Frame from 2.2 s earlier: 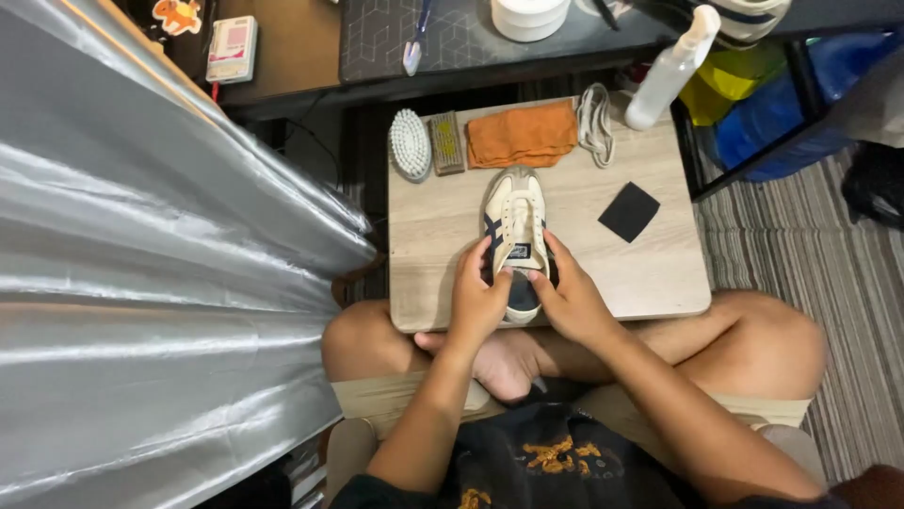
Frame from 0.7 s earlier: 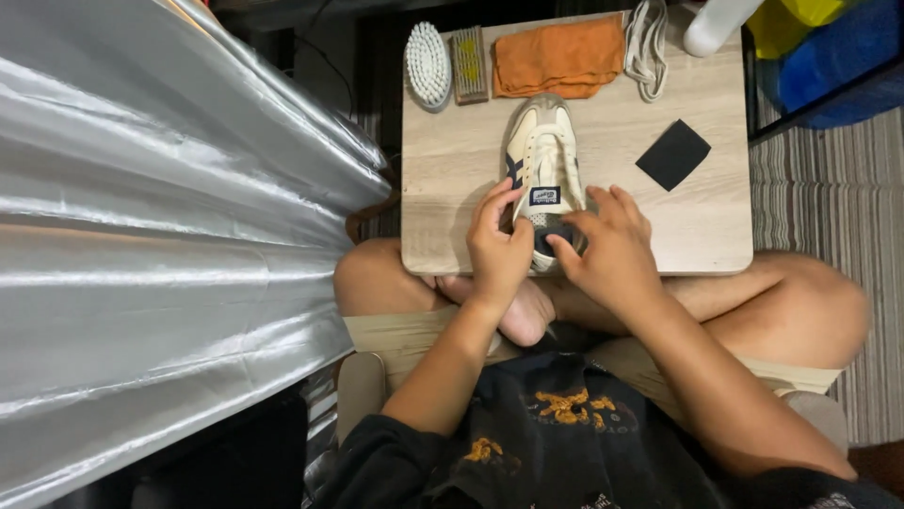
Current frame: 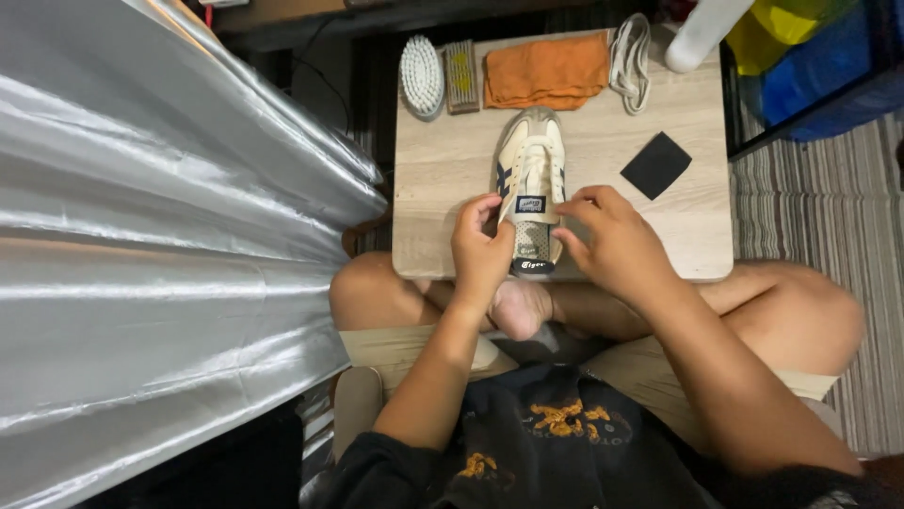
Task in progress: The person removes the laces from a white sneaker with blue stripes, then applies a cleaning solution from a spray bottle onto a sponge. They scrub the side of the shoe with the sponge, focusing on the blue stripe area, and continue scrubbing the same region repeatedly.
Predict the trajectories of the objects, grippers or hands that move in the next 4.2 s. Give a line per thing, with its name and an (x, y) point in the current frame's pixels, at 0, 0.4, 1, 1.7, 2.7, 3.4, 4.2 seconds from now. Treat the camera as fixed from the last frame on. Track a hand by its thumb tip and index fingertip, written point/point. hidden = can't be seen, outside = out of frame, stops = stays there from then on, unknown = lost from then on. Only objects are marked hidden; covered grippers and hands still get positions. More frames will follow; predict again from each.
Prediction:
white sneaker with blue stripes: (531, 189) (530, 191) (531, 191) (537, 194) (553, 202) (579, 217) (564, 221)
left hand: (505, 223)/(497, 201) (510, 218)/(495, 200) (514, 224)/(499, 204) (510, 217)/(495, 199) (505, 224)/(510, 204) (515, 247)/(496, 200) (513, 240)/(502, 221)
right hand: (560, 237)/(559, 212) (548, 234)/(539, 208) (556, 181)/(552, 175) (570, 229)/(558, 226) (588, 216)/(598, 191) (598, 216)/(612, 188) (613, 201)/(612, 192)

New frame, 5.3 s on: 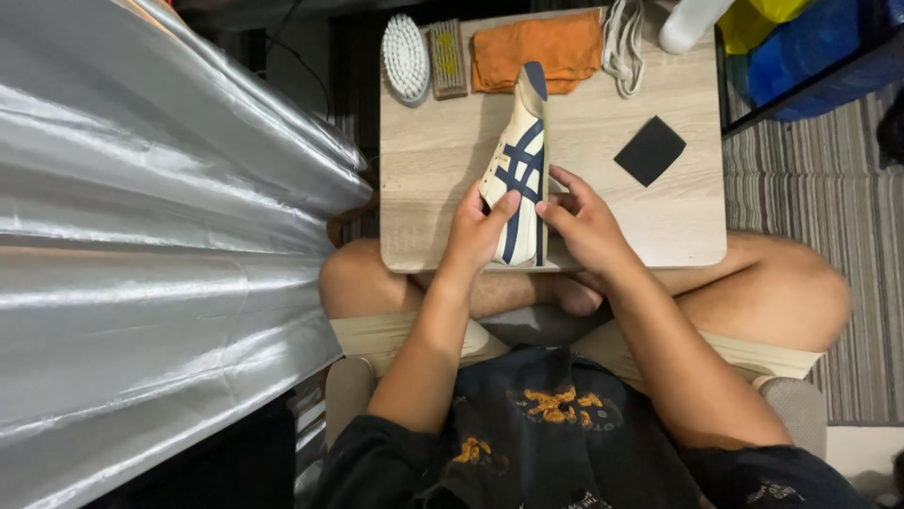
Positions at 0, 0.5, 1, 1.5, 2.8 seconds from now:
left hand: (519, 194)/(508, 178) (487, 180)/(495, 171) (482, 183)/(492, 174) (506, 195)/(505, 181) (525, 196)/(507, 182)
right hand: (534, 206)/(547, 165) (527, 223)/(553, 168) (524, 228)/(546, 172) (541, 224)/(551, 173) (544, 216)/(547, 186)

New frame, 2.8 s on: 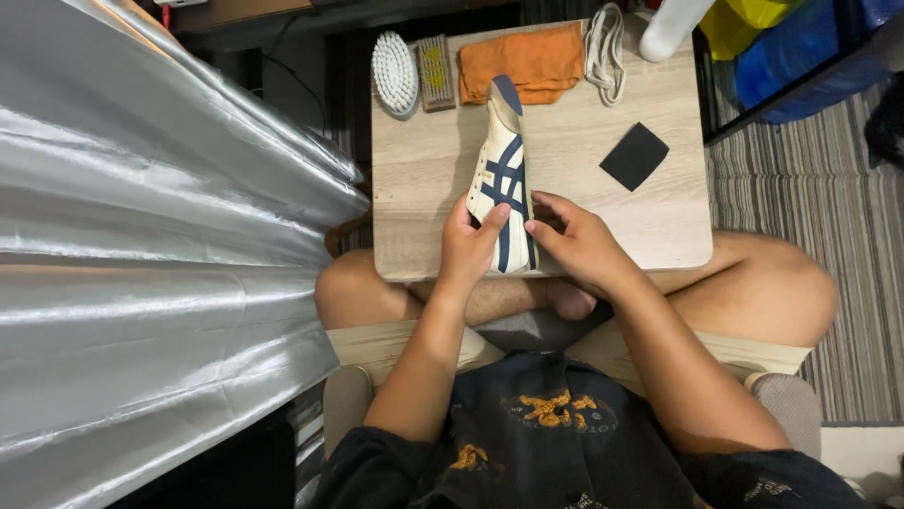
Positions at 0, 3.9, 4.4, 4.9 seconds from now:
white sneaker with blue stripes: (503, 177) (511, 178) (514, 183) (526, 209)
clear spray bottle with blue label: (675, 24) (670, 99) (627, 247) (625, 270)
left hand: (509, 204)/(492, 190) (497, 202)/(498, 194) (499, 201)/(501, 195) (503, 207)/(495, 229)
right hand: (528, 222)/(531, 193) (693, 36)/outside (647, 199)/(607, 178) (642, 196)/(589, 185)

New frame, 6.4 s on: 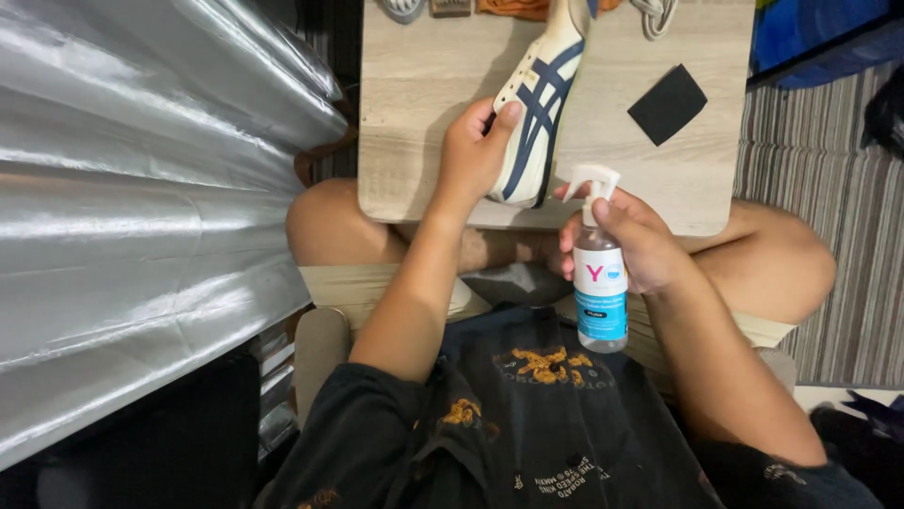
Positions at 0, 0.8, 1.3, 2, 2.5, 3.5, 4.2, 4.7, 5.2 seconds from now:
white sneaker with blue stripes: (541, 102) (536, 101) (536, 99) (535, 98) (535, 91) (522, 97) (522, 115) (502, 122) (523, 96)
clear spray bottle with blue label: (599, 276) (592, 275) (588, 289) (627, 235) (675, 152) outside (739, 27) stops
wooden scrub brush with yellow bristles: (451, 7) (451, 7) (451, 7) (451, 7) (451, 7) (451, 7) (451, 7) outside outside
left hand: (513, 106)/(513, 103) (517, 110)/(515, 107) (515, 112)/(514, 109) (513, 112)/(514, 113) (516, 136)/(502, 135) (512, 150)/(509, 175) (505, 151)/(494, 179) stops
right hand: (596, 206)/(562, 194) (574, 198)/(553, 198) (568, 220)/(552, 219) (629, 166)/(619, 143) unknown

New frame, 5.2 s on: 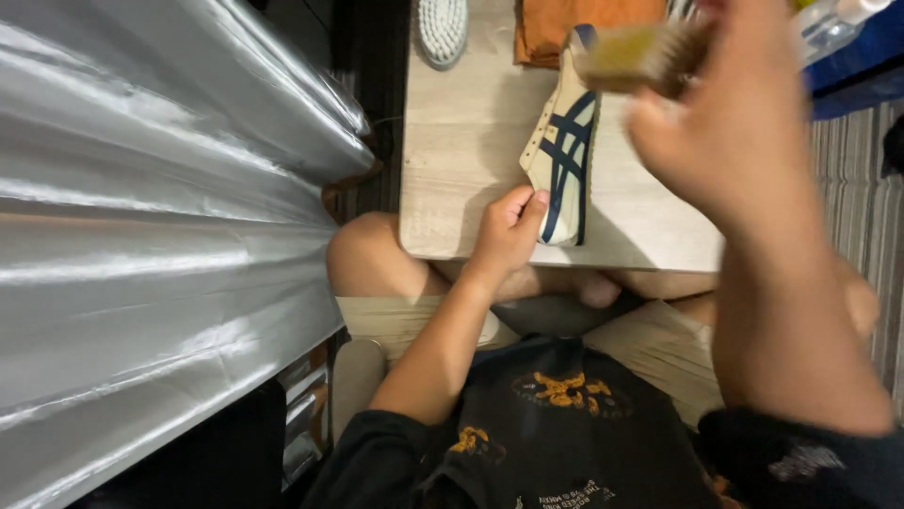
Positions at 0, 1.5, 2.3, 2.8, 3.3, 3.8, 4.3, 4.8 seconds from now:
white sneaker with blue stripes: (562, 144) (587, 159) (581, 158) (581, 141) (582, 137) (585, 142) (580, 130) (586, 137)
wooden scrub brush with yellow bristles: (643, 57) (643, 258) (651, 177) (670, 245) (618, 182) (619, 252) (618, 162) (618, 237)
left hand: (544, 195)/(529, 222) (596, 196)/(589, 230) (590, 198)/(595, 218) (566, 180)/(578, 190) (574, 176)/(571, 212) stops
right hand: (639, 96)/(658, 25) (619, 287)/(647, 250) (656, 187)/(665, 150) (691, 242)/(677, 203) (600, 210)/(625, 147) (593, 277)/(621, 219) (594, 189)/(624, 132) (594, 268)/(619, 207)

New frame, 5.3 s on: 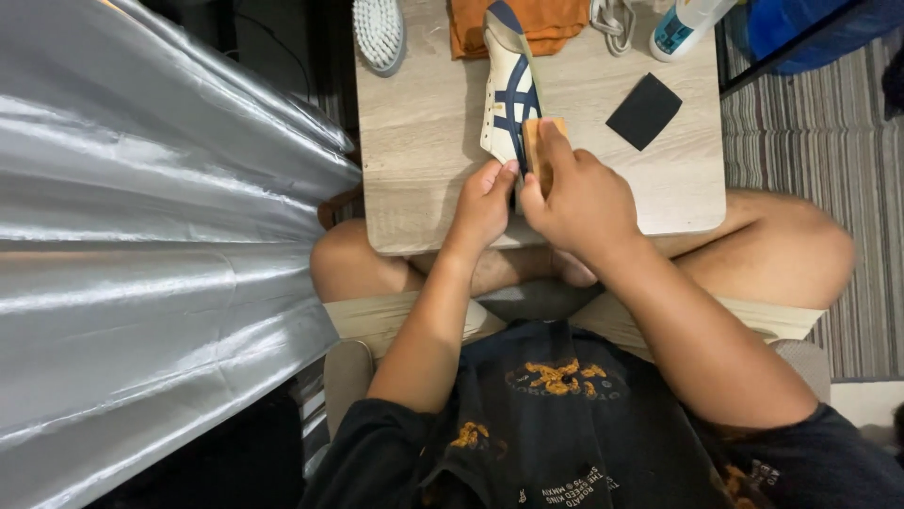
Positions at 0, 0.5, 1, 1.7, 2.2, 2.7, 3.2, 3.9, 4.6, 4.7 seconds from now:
wooden scrub brush with yellow bristles: (541, 154) (549, 189) (548, 195) (551, 183) (543, 191) (535, 133) (560, 220) (530, 131) (551, 192) (545, 168)
right hand: (525, 181)/(547, 126) (537, 223)/(554, 160) (537, 225)/(553, 165) (542, 221)/(556, 157) (534, 223)/(558, 161) (529, 161)/(554, 107) (552, 253)/(570, 193) (527, 156)/(551, 103) (548, 224)/(566, 165) (540, 201)/(561, 143)

